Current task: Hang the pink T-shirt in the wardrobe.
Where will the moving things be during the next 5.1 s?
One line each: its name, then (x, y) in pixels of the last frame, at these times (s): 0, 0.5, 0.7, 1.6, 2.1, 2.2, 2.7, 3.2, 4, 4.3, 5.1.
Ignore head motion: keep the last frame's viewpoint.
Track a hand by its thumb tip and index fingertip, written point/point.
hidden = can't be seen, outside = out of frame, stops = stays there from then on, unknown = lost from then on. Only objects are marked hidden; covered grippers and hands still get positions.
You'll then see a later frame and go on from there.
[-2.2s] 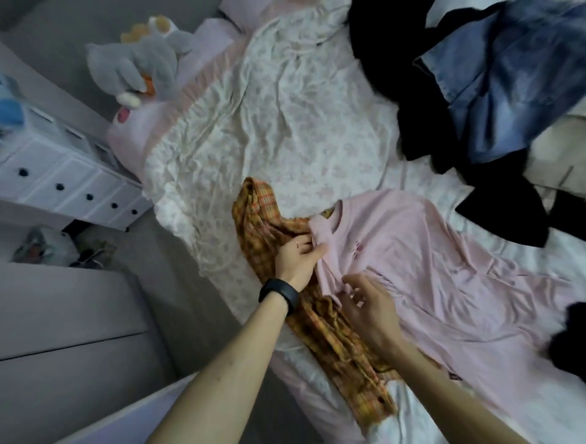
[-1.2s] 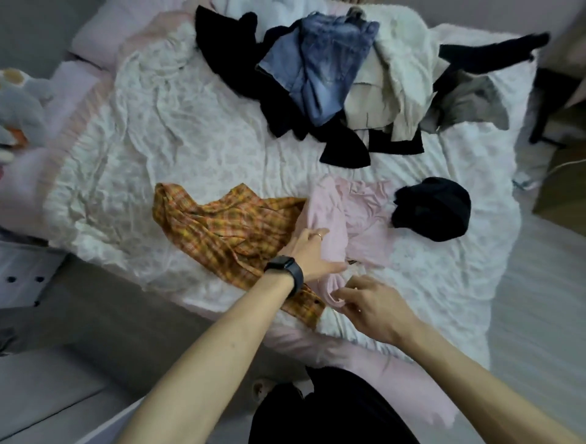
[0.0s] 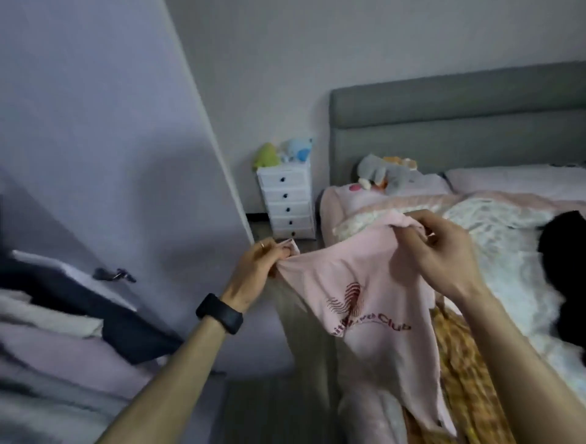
pink T-shirt: (375, 307) (150, 404) (110, 434) outside outside outside outside outside outside outside outside
left hand: (284, 252)/(281, 264) (53, 367)/(59, 369) (17, 411)/outside outside outside outside unknown
right hand: (396, 228)/(388, 230) (177, 286)/(178, 292) (144, 310)/(142, 312) (39, 377)/(23, 382) outside outside outside outside outside outside outside

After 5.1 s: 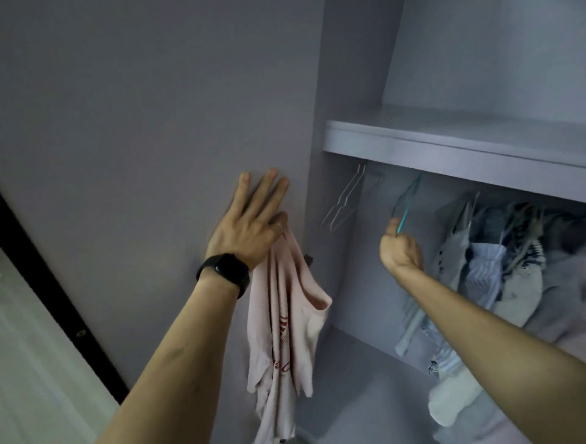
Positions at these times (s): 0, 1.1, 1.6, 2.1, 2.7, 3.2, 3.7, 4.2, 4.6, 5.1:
pink T-shirt: (284, 330) outside outside (342, 441) outside (499, 443) (482, 419) (461, 431) (470, 412) (477, 403)
teal hanger: (406, 209) (458, 369) (393, 369) (446, 421) outside outside outside outside outside outside
left hand: (272, 227)/(282, 207) (363, 363)/(379, 344) (336, 364)/(360, 359) (368, 387)/(370, 390) (428, 327)/(431, 328) (491, 312)/(508, 315) (509, 295)/(524, 298) (469, 278)/(486, 280) (492, 279)/(510, 281) (496, 270)/(520, 273)
right hand: (395, 221)/(392, 242) outside outside (478, 362)/(477, 383) outside outside outside outside outside outside

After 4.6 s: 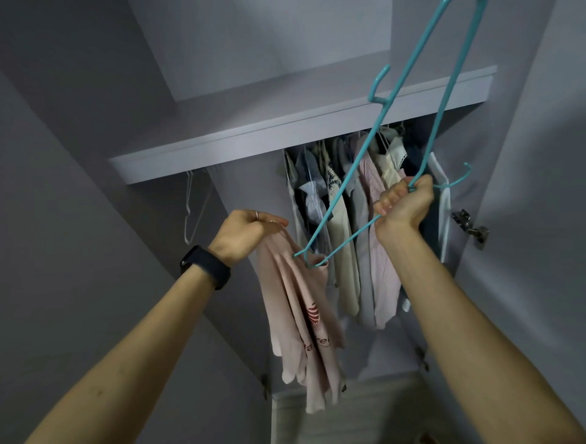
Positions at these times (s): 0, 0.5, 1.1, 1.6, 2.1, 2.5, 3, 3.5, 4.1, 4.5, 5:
pink T-shirt: (302, 316) (300, 309) (305, 315) (320, 302) (319, 283) (335, 311) (348, 318) (320, 334) (327, 328) (341, 340) (314, 354)
teal hanger: (389, 156) (356, 177) (320, 220) (346, 228) (354, 223) (356, 224) (322, 213) (323, 236) (327, 235) (327, 242) (302, 256)
left hand: (278, 226)/(287, 222) (274, 221)/(285, 216) (250, 222)/(245, 209) (250, 216)/(235, 206) (236, 196)/(224, 194) (282, 216)/(283, 213) (284, 240)/(288, 239) (295, 254)/(299, 245) (295, 248)/(295, 246) (335, 246)/(323, 255) (307, 248)/(291, 266)
right hand: (405, 183)/(407, 191) (383, 193)/(382, 202) (359, 232)/(359, 251) (389, 229)/(388, 250) (392, 225)/(394, 245) (367, 215)/(377, 235) (319, 194)/(340, 215) (321, 221)/(336, 242) (328, 218)/(342, 239) (349, 222)/(349, 223) (352, 285)/(357, 290)

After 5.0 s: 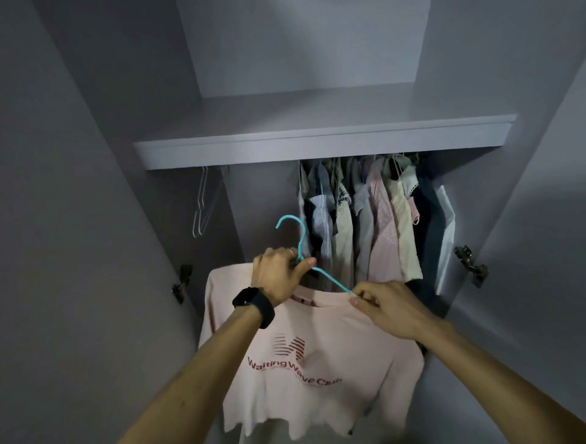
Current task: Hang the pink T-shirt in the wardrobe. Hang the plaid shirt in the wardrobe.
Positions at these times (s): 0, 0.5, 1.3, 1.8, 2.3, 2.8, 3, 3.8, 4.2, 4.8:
pink T-shirt: (307, 362) (280, 320) (262, 272) (266, 274) (259, 271) (279, 227) stops
teal hanger: (307, 264) (258, 238) (271, 188) (277, 179) (277, 178) (277, 178) (277, 178) hidden hidden hidden
left hand: (312, 257)/(293, 271) (187, 245)/(187, 221) (175, 254)/(170, 226) (175, 255)/(168, 226) (187, 253)/(177, 235) (298, 262)/(295, 239) (319, 263)/(318, 242) outside outside unknown
right hand: (350, 300)/(354, 304) (271, 250)/(279, 260) (273, 207)/(277, 211) (275, 202)/(284, 200) (260, 222)/(266, 224) (333, 260)/(329, 254) (358, 271)/(353, 264) outside unknown

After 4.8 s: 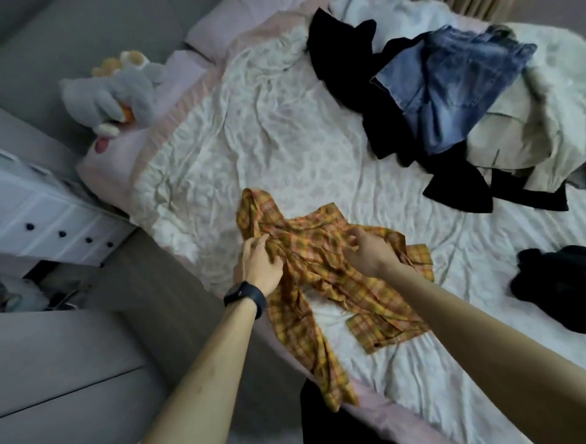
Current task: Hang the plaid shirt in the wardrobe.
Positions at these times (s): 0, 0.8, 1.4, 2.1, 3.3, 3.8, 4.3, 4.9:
orange plaid shirt: (325, 270) (327, 263) (378, 328) (333, 404) hidden hidden hidden hidden
left hand: (276, 252)/(268, 231) (281, 230)/(277, 227) (318, 194)/(350, 155) (39, 381)/outside unknown
right hand: (340, 246)/(348, 227) (295, 229)/(296, 232) (351, 226)/(357, 203) unknown

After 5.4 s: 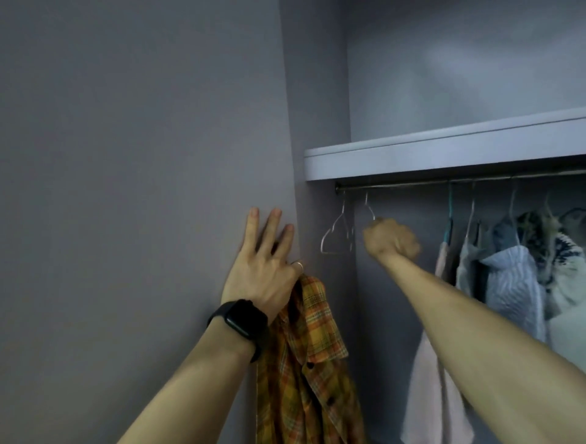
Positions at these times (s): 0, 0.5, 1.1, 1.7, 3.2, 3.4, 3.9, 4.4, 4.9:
orange plaid shirt: (307, 371) outside outside outside outside outside outside outside outside
white wire hanger: (372, 218) (478, 337) outside outside outside outside outside (566, 417) outside
left hand: (295, 274)/(303, 255) (415, 355)/(420, 314) outside (532, 422)/(527, 411) outside outside (545, 382)/(511, 351) (474, 364)/(476, 328) (556, 407)/(560, 388)
right hand: (377, 226)/(377, 232) (580, 364)/outside outside outside outside outside outside outside outside

